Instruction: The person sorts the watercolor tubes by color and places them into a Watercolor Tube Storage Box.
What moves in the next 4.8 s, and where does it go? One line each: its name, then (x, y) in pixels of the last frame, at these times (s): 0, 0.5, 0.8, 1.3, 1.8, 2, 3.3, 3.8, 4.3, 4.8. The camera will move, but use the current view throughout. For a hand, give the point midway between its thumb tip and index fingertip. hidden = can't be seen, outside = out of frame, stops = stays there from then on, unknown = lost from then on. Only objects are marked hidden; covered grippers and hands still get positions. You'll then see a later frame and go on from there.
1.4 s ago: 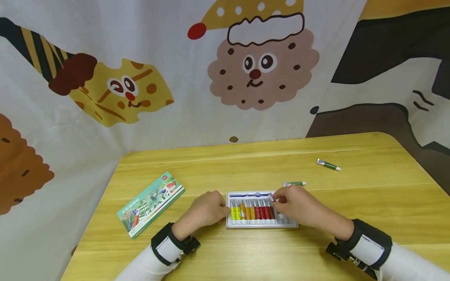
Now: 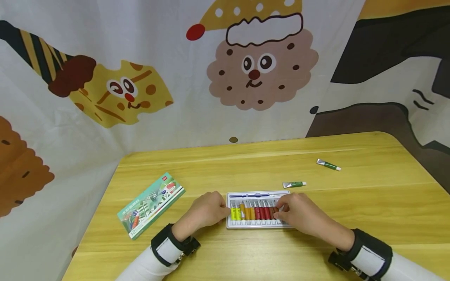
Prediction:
green paint tube: (295, 184) (295, 184) (295, 184) (295, 184) (294, 185) (293, 185) (285, 201) (285, 207) (282, 210) (282, 214)
right hand: (278, 216) (279, 216) (277, 214) (292, 185) (298, 187) (298, 189) (285, 206) (283, 212) stops

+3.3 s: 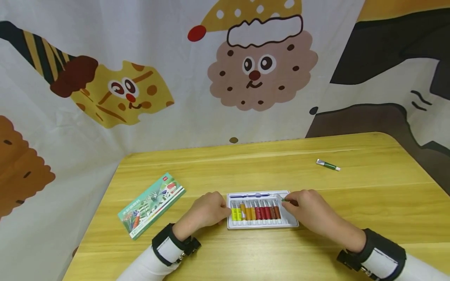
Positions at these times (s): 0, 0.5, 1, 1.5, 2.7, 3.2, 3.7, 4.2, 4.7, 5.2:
green paint tube: (285, 201) (285, 207) (282, 210) stops
green paint tube: (328, 165) (328, 165) (328, 165) (328, 165) (328, 165) (326, 164) (325, 164) (328, 163) (330, 161) (321, 172)
right hand: (285, 206) (284, 212) (282, 213) (284, 212) (286, 219) (300, 170) (326, 162) (332, 165) (334, 163) (322, 171)

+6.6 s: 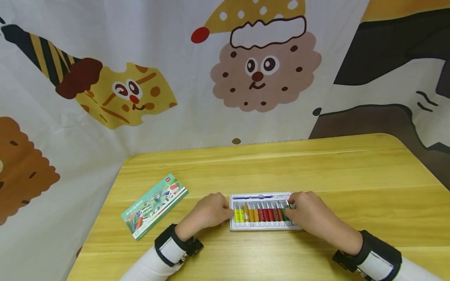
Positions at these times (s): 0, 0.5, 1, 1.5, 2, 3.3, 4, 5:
green paint tube: (290, 206) (290, 208) (291, 213) (291, 213) (291, 213) (290, 212) (290, 213) (312, 201)
right hand: (289, 212) (294, 216) (295, 215) (295, 217) (296, 213) (293, 213) (296, 212) (302, 213)

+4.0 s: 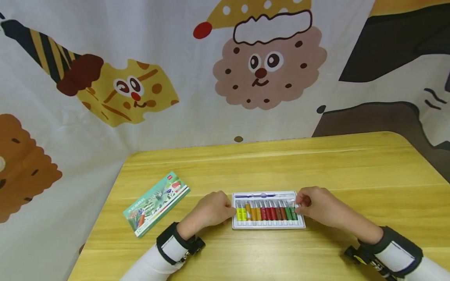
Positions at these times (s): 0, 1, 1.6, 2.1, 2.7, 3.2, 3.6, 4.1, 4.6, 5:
green paint tube: (294, 213) (319, 200) stops
white paint tray: (268, 211) (268, 210) (277, 209) (284, 208) (292, 203) (293, 197) (288, 195) (283, 196) stops
teal illustrated box sleeve: (157, 204) (157, 204) (157, 204) (157, 204) (165, 200) (187, 204) (200, 203) (212, 201) (218, 201) (219, 200)
left hand: (233, 218) (229, 216) (185, 201) (136, 219) (141, 217) (160, 213) (175, 209) (185, 207) (192, 206) (192, 202)
right hand: (300, 211) (305, 213) (313, 211) (321, 210) (328, 206) (328, 199) (323, 199) (318, 200) stops

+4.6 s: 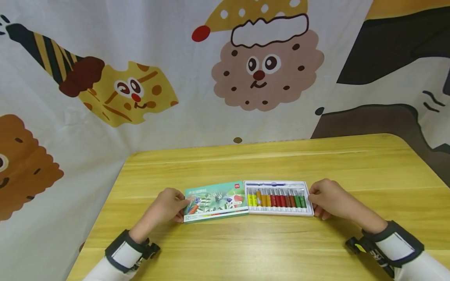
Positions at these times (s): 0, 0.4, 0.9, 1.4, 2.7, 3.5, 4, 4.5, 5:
white paint tray: (278, 198) (279, 197) (280, 194) (279, 194) (276, 194) (273, 193) (269, 193) (261, 194) (257, 195)
teal illustrated box sleeve: (216, 201) (217, 201) (219, 198) (220, 198) (234, 196) (246, 193) (248, 194) (251, 194) (256, 195)
left hand: (190, 206) (190, 202) (192, 198) (194, 197) (209, 193) (219, 191) (221, 192) (224, 192) (227, 195)
right hand: (311, 201) (312, 200) (313, 197) (311, 195) (307, 195) (305, 194) (299, 194) (292, 196) (290, 198)

